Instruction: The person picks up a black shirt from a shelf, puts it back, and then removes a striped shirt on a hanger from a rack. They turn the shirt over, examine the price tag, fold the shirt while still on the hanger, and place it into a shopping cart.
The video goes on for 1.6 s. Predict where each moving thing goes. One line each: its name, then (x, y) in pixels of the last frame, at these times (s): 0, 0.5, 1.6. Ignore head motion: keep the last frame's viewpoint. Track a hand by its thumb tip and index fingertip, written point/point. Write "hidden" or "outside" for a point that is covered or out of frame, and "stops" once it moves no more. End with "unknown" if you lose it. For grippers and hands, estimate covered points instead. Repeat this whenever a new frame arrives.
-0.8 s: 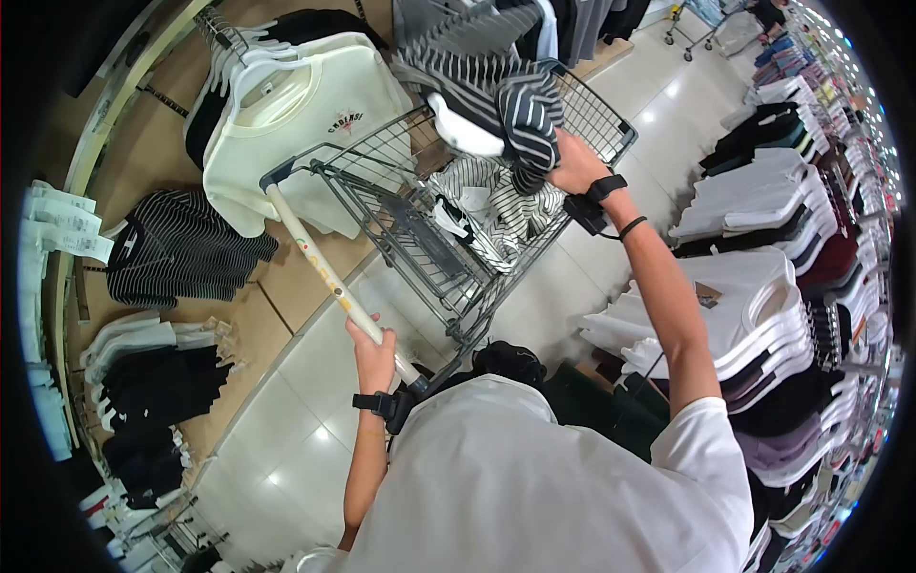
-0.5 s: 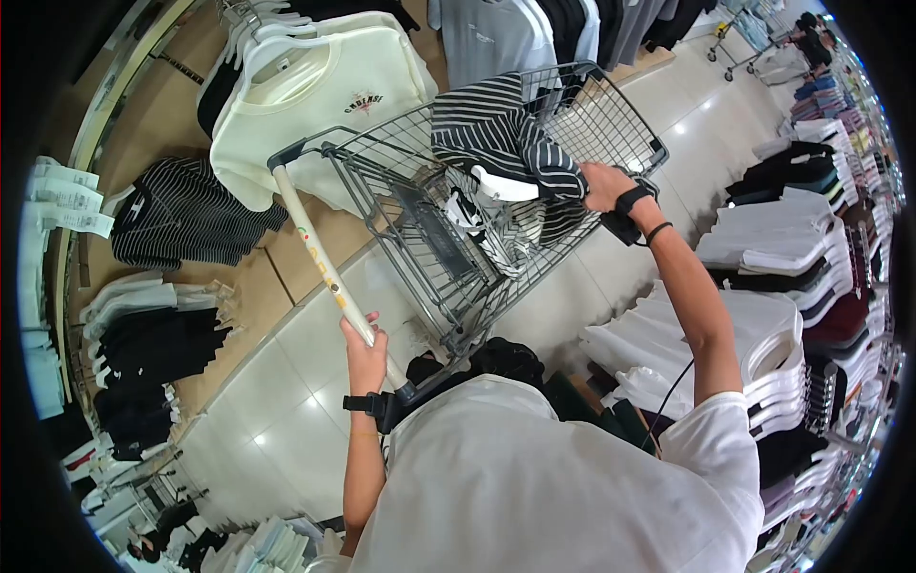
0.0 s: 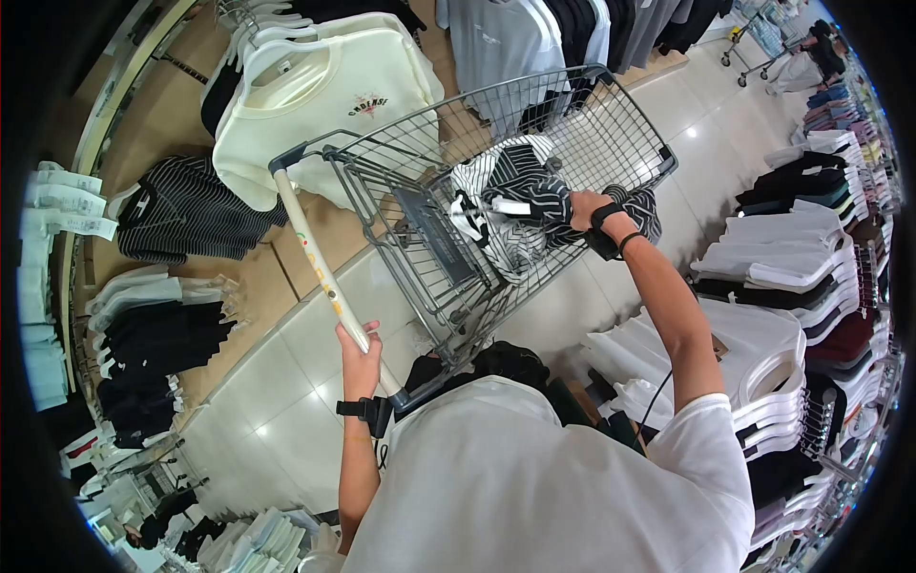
dark striped shirt on white hanger: (551, 198) (574, 162) (528, 181)
right hand: (578, 218)/(576, 207) (576, 180)/(584, 160) (514, 205)/(517, 193)

